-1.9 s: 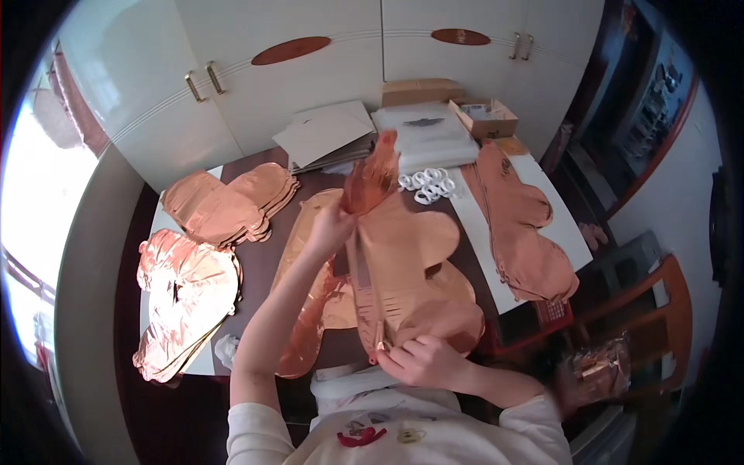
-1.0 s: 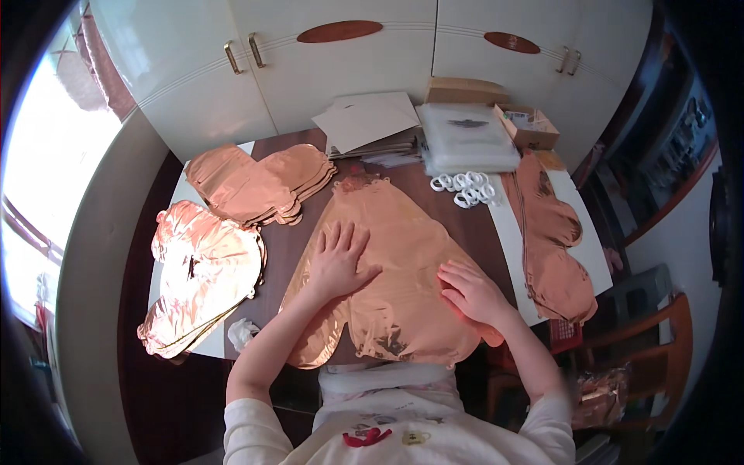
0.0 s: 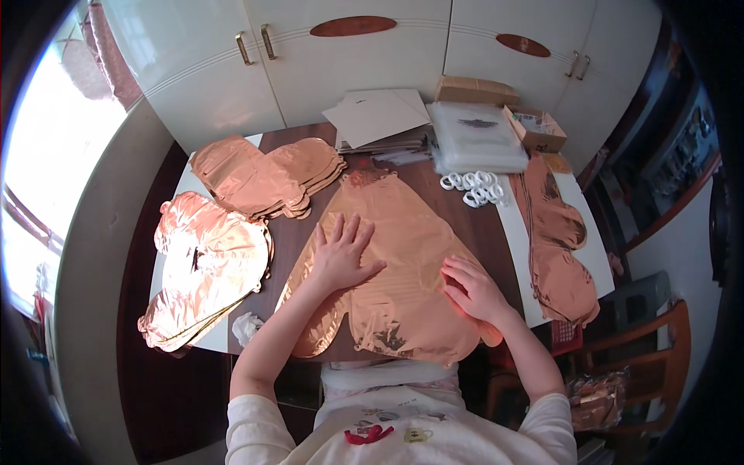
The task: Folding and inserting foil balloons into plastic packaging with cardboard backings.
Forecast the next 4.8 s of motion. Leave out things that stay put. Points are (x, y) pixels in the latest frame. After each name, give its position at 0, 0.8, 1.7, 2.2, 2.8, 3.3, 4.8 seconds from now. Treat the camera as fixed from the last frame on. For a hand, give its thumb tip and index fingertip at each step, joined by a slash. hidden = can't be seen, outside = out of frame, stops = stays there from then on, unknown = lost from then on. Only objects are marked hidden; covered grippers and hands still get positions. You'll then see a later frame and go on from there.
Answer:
rose gold foil letter balloon: (406, 265) (402, 266) (396, 245) stops
rose gold L-shaped foil balloon: (265, 177) (265, 177) (255, 177) (255, 174) (253, 176) (255, 173) (270, 219)
left hand: (382, 265)/(368, 223) (306, 235)/(295, 197) (255, 218)/(251, 213) (256, 218)/(253, 201) (251, 215)/(246, 198) (258, 218)/(259, 207) (263, 210)/(260, 210)
right hand: (446, 289)/(444, 270) (428, 275)/(425, 254) (274, 209)/(279, 206) (277, 195)/(280, 192) (274, 207)/(273, 200) (276, 195)/(280, 191) (305, 262)/(299, 259)

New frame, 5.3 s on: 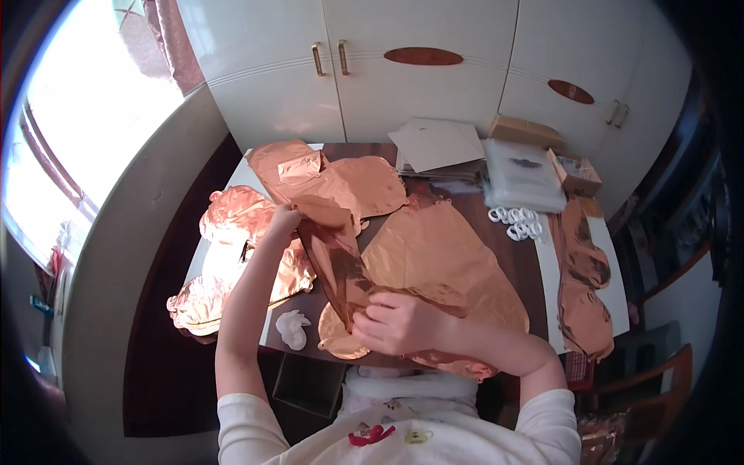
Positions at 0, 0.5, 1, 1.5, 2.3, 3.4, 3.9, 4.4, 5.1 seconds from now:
rose gold L-shaped foil balloon: (339, 267) (406, 261) (452, 286) (457, 286) (451, 288) (454, 289) (451, 293) stops
left hand: (306, 211)/(308, 206) (354, 182)/(356, 184) (400, 201)/(384, 180) (417, 279)/(412, 249) (425, 307)/(419, 270) (427, 309)/(420, 273) (380, 211)/(378, 201) (373, 200)/(366, 188) unknown
right hand: (371, 330)/(363, 325) (439, 364)/(434, 356) (434, 365)/(432, 355) (423, 364)/(420, 352) (481, 282)/(484, 256) (499, 290)/(491, 275) (499, 290)/(491, 276) (499, 290)/(491, 277) (492, 290)/(484, 276)

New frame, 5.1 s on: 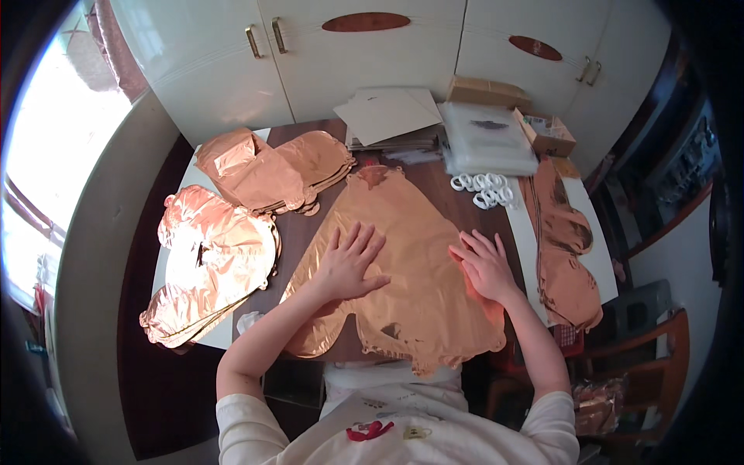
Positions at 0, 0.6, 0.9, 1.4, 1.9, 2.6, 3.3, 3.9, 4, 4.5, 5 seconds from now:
right hand: (464, 263)/(453, 248) (461, 269)/(455, 251) (461, 274)/(454, 258) (458, 267)/(455, 250) (436, 234)/(449, 214) (434, 283)/(430, 237) unknown

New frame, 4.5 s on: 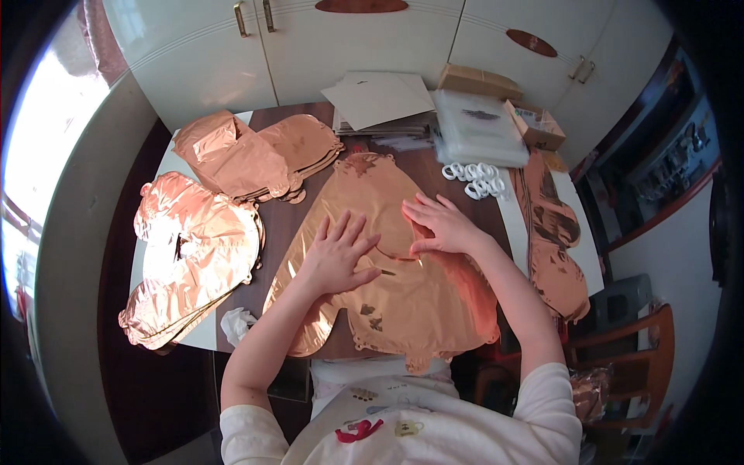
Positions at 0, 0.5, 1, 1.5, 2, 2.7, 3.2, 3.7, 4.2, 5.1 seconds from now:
left hand: (376, 272)/(375, 233) (376, 271)/(374, 233) (403, 252)/(405, 234) (399, 246)/(397, 212) (399, 247)/(396, 213) (399, 248)/(393, 215) (399, 248)/(394, 215) (400, 246)/(404, 212) (399, 248)/(398, 202) (388, 290)/(389, 244)
right hand: (411, 253)/(404, 206) (410, 265)/(401, 201) (406, 263)/(402, 194) (407, 264)/(404, 193) (410, 264)/(409, 206) (412, 266)/(406, 213) (413, 266)/(402, 197) (411, 269)/(403, 196) (409, 267)/(404, 212) (426, 287)/(416, 258)

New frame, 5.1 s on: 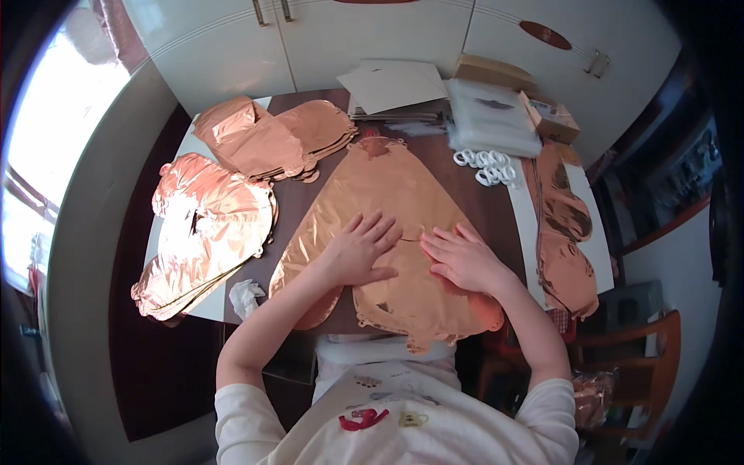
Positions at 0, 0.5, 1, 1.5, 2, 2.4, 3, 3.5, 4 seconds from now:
rose gold L-shaped foil balloon: (409, 250) (400, 232) (404, 245) (412, 248) (408, 250) (406, 258) (399, 247) stops
left hand: (394, 271)/(398, 227) (393, 282)/(397, 234) (385, 276)/(394, 234) (386, 281)/(390, 233) (387, 293)/(389, 235) (384, 292)/(388, 233) (387, 296)/(390, 235) (373, 279)/(393, 234) (392, 282)/(392, 234)
right hand: (432, 271)/(423, 242) (379, 275)/(362, 240) (245, 298)/(248, 297) (309, 309)/(307, 289) (461, 334)/(466, 307) (469, 346)/(463, 336) (430, 332)/(442, 298) (397, 339)/(387, 318) (398, 341)/(384, 323)

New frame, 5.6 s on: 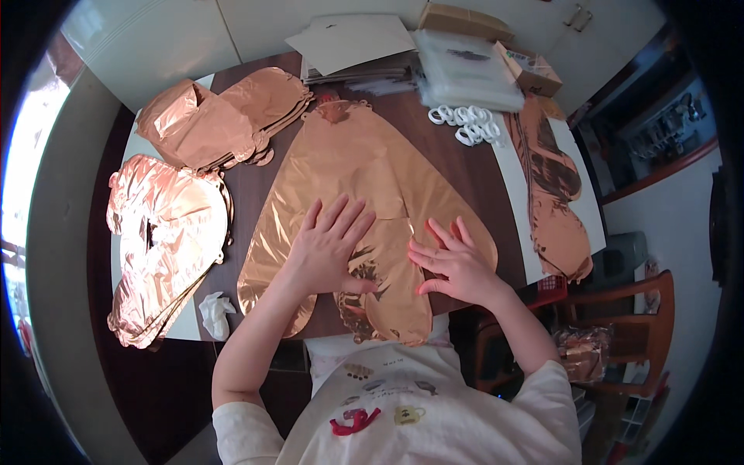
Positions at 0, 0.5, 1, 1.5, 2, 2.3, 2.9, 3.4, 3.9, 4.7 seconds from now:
left hand: (371, 288)/(370, 212) (370, 288)/(368, 211) (369, 288)/(367, 211) (392, 294)/(394, 234) (407, 284)/(410, 244) (400, 277)/(410, 246) (403, 298)/(414, 254) (402, 300)/(414, 254) stops
right hand: (419, 292)/(410, 254) (423, 313)/(409, 242) (426, 296)/(422, 272) (421, 287)/(417, 271) (422, 289)/(418, 274) (428, 287)/(419, 275) (443, 307)/(423, 288) (432, 316)/(426, 308) (437, 322)/(428, 320) (431, 317)/(423, 311)

